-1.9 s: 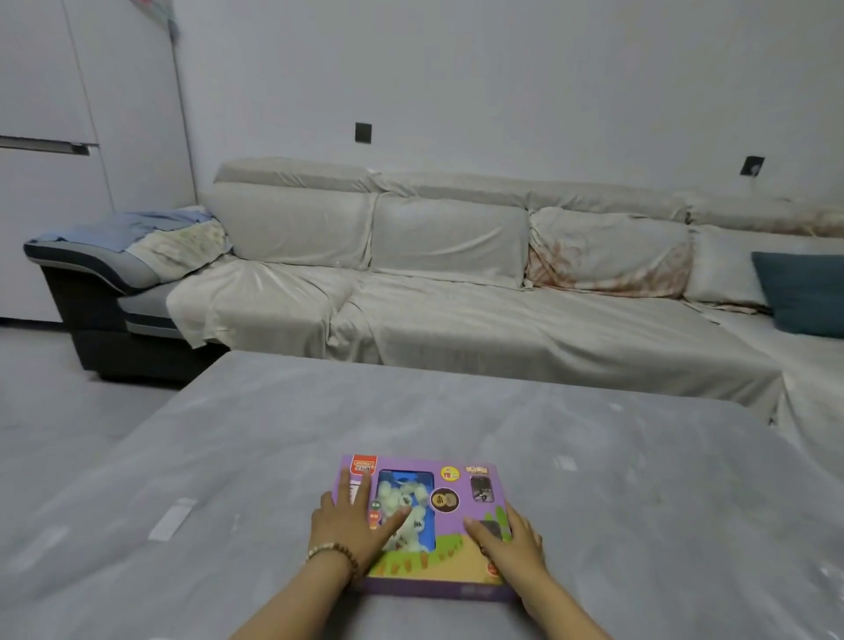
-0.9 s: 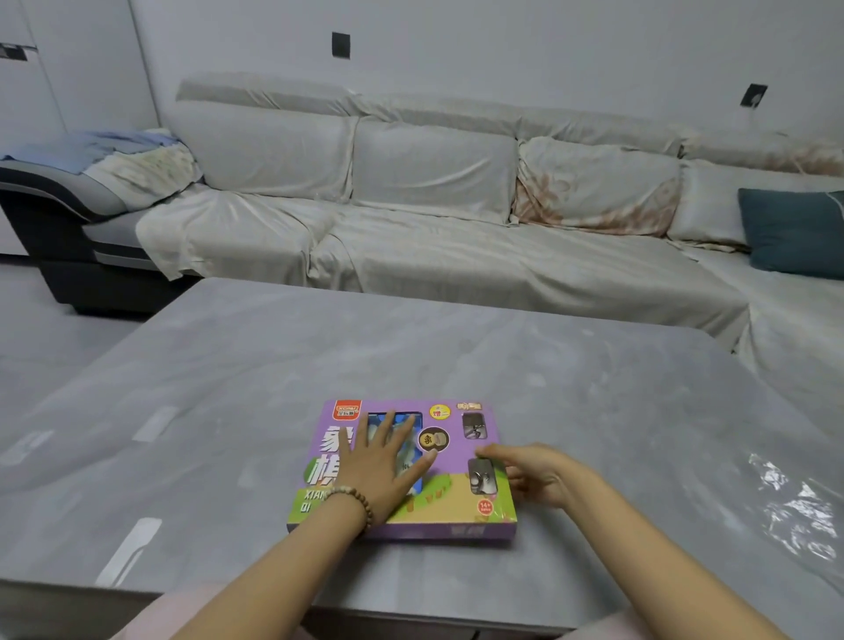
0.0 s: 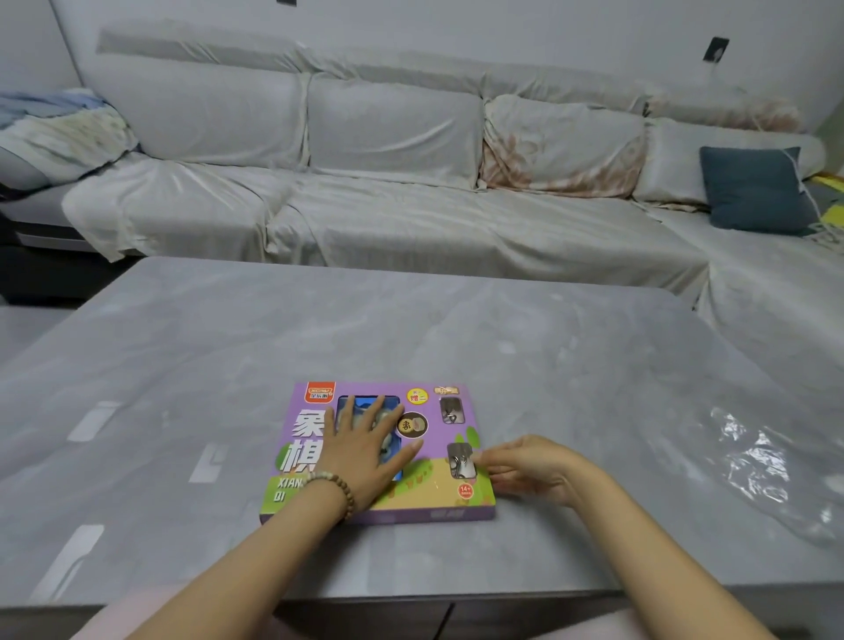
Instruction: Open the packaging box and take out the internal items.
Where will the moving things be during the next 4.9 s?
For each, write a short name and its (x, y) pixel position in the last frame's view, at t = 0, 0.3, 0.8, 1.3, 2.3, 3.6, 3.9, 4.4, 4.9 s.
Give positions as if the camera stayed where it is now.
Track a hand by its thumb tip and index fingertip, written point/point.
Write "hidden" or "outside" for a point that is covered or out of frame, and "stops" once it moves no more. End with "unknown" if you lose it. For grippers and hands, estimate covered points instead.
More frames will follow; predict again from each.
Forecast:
purple xiangqi packaging box: (380, 449) (380, 447) (382, 450) (388, 448) (387, 429) (432, 332) (505, 329) (558, 309) (589, 308)
blue plastic case of chess pieces: (371, 425) (371, 425) (371, 425) (391, 426) (545, 440) (559, 450) stops
clear plastic packaging tray: hidden hidden hidden hidden (585, 448) (565, 459) stops
left hand: (417, 445)/(403, 397) (415, 440)/(401, 394) (415, 441)/(404, 395) (457, 508)/(444, 422) (463, 453)/(446, 400) (365, 329)/(341, 321) (454, 306)/(445, 299) (536, 332)/(523, 310) (550, 327)/(543, 302)
right hand: (468, 461)/(470, 464) (465, 449)/(474, 455) (461, 453)/(461, 452) (508, 426)/(510, 440) (581, 453)/(571, 420) (512, 319)/(517, 309) (567, 328)/(563, 319) (574, 332)/(572, 316) (585, 323)/(585, 311)

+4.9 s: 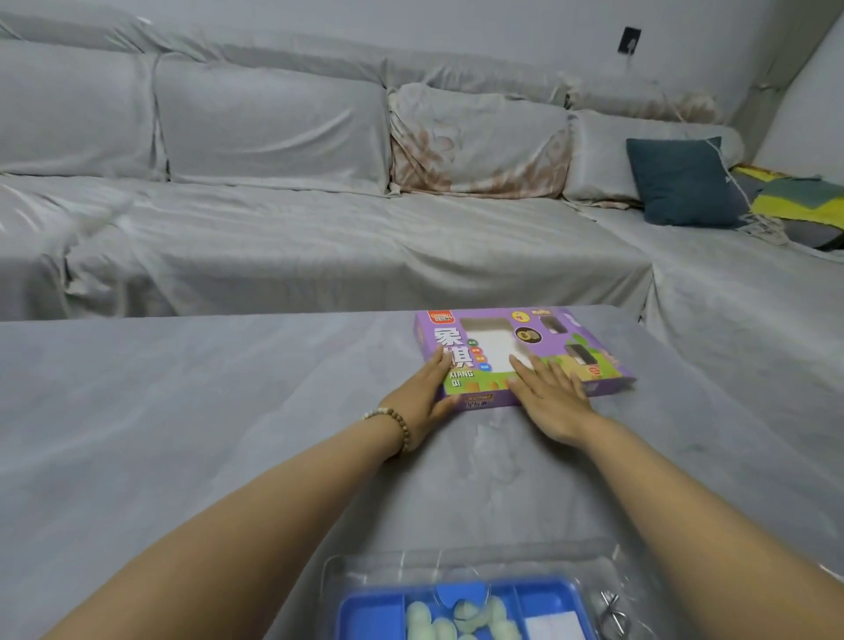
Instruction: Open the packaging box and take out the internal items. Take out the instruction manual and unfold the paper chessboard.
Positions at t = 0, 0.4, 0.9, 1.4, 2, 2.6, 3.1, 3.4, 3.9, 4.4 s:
blue plastic case of chess pieces: (464, 618) (464, 618) outside outside outside stops
clear plastic packaging tray: (481, 600) (481, 600) outside outside outside stops
angular metal wire puzzle: hidden outside outside outside (442, 638) (489, 447) (484, 433) (474, 428) (472, 434) (472, 434)
looped metal wire puzzle: (613, 616) (613, 616) (613, 616) (613, 616) (613, 616) (613, 616) (613, 616) (613, 616) (613, 616) outside
left hand: (459, 393)/(447, 349) (450, 543)/(429, 462) outside/(329, 605) outside/(197, 580) outside/(275, 543) (377, 534)/(371, 515) (376, 537)/(370, 523) (371, 537)/(370, 516) outside/(327, 580) outside/(326, 577)
right hand: (512, 378)/(511, 355) (552, 519)/(521, 463) outside/(428, 626) (424, 596)/(403, 609) outside (496, 416)/(480, 422) (458, 482)/(470, 436) (457, 465)/(462, 426) outside outside

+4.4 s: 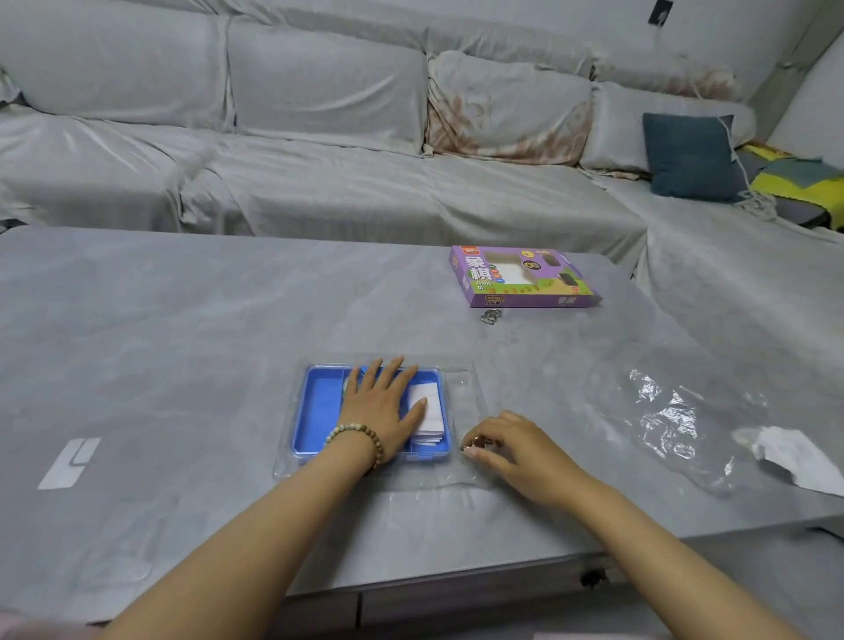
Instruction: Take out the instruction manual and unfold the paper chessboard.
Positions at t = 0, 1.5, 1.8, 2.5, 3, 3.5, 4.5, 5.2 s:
blue plastic case of chess pieces: (372, 413) (372, 413) (372, 413) (364, 424) (367, 408) (256, 340) (239, 365) (239, 365)
looped metal wire puzzle: (477, 445) (513, 320) stops
small folded white instruction manual: hidden hidden hidden hidden hidden (324, 410) (335, 419) (415, 334)
white paper chessboard with red grid: (426, 412) (426, 412) (426, 412) hidden hidden (297, 301) (262, 324) (262, 324)
left hand: (422, 395)/(414, 358) (443, 352)/(428, 329) (352, 424)/(345, 359) (347, 446)/(308, 360) (328, 391)/(315, 375) (198, 346)/(195, 363) (302, 440)/(283, 347) (326, 460)/(318, 369)
right hand: (464, 447)/(459, 449) (503, 349)/(503, 332) (438, 381)/(445, 362) (347, 372)/(364, 372) (349, 350)/(357, 348) (360, 387)/(361, 377) (340, 430)/(357, 410) (418, 348)/(422, 347)

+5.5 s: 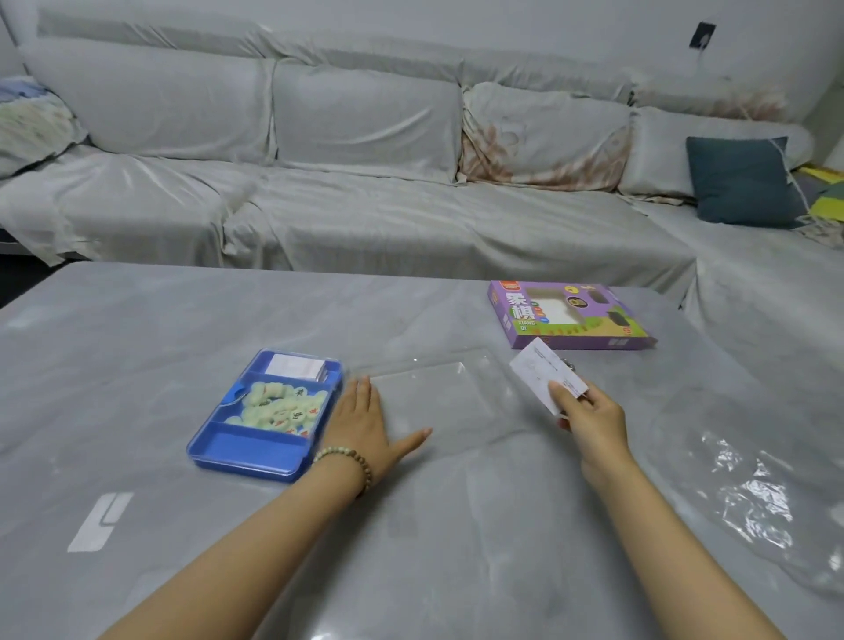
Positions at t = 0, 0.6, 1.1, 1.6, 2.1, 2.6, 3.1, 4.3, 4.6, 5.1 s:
blue plastic case of chess pieces: (269, 413) (269, 413) (269, 413) (269, 413) (269, 413) (266, 418) (312, 498) (342, 506) (300, 513) (295, 518)
clear plastic packaging tray: (438, 402) (441, 328) (455, 330) (464, 323) stops
small folded white instruction manual: (547, 375) (612, 367) stops
white paper chessboard with red grid: (295, 367) (295, 367) (295, 367) (295, 367) (295, 367) (298, 369) (328, 434) (381, 494) (291, 574) (281, 589)
left hand: (426, 427)/(368, 378) (504, 365)/(484, 344) (518, 361)/(511, 337) (500, 343)/(484, 317) (480, 353)/(461, 330) (335, 386)/(303, 346) (307, 500)/(267, 433) (308, 582)/(324, 451) (279, 482)/(258, 440) (305, 490)/(264, 431)
right hand: (555, 383)/(557, 375) (633, 356)/(636, 350) (589, 368)/(589, 353) (550, 337)/(558, 315) (532, 337)/(530, 321) (454, 380)/(457, 348) (364, 450)/(358, 434) (387, 445)/(381, 428) (369, 487)/(377, 532) (315, 517)/(341, 509)

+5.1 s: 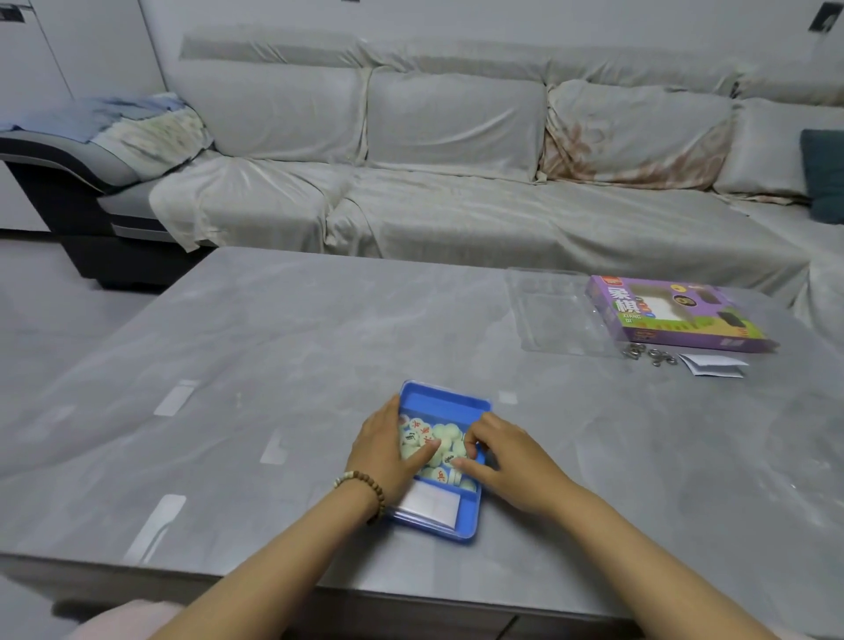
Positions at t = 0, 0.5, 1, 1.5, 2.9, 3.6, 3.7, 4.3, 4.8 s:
blue plastic case of chess pieces: (433, 458) (437, 457) (429, 458) (417, 436) (230, 383) stops
white paper chessboard with red grid: (429, 504) (429, 504) (429, 504) (429, 504) (230, 405) (405, 363) (423, 388) (436, 466) (428, 436)
left hand: (439, 437)/(400, 387) (452, 439)/(400, 383) (486, 474)/(437, 392) (292, 356)/(299, 342) (212, 385)/(217, 384) (346, 353)/(364, 365) (356, 362)/(372, 376) (474, 462)/(463, 399) (386, 373)/(389, 407)
right hand: (451, 459)/(472, 455) (466, 446)/(486, 460) (492, 440)/(502, 476) (455, 429)/(460, 409) (281, 354)/(285, 343) (445, 369)/(425, 380) (472, 382)/(458, 401) (450, 395)/(479, 427) (484, 383)/(475, 396)

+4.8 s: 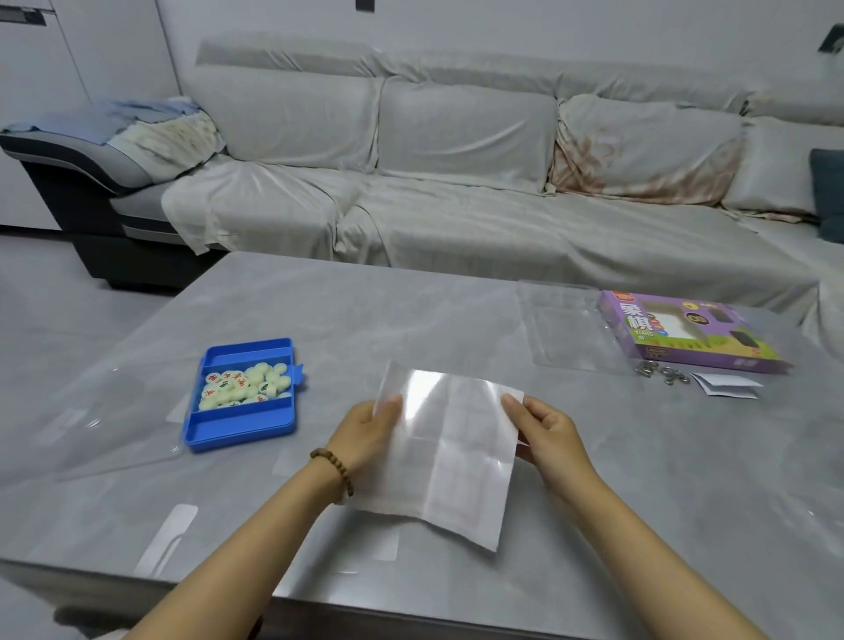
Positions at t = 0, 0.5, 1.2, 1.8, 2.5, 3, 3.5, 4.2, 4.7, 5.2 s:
white paper chessboard with red grid: (442, 451) (448, 468) (447, 467) (450, 471) (451, 457) (442, 470) (443, 473) (462, 430) (431, 444) (438, 433)
left hand: (402, 388)/(405, 422) (437, 412)/(436, 386) (474, 415)/(497, 424) (498, 426)/(494, 407) (365, 379)/(344, 358) (413, 470)/(409, 426) (381, 436)/(382, 418) (386, 421)/(404, 381) (394, 456)/(379, 436) (410, 454)/(388, 399)
right hand: (502, 401)/(492, 413) (482, 424)/(472, 437) (490, 405)/(497, 448) (502, 402)/(506, 445) (566, 416)/(570, 417) (437, 536)/(425, 475) (449, 510)/(447, 514) (427, 351)/(431, 366) (513, 371)/(511, 382) (478, 455)/(484, 418)

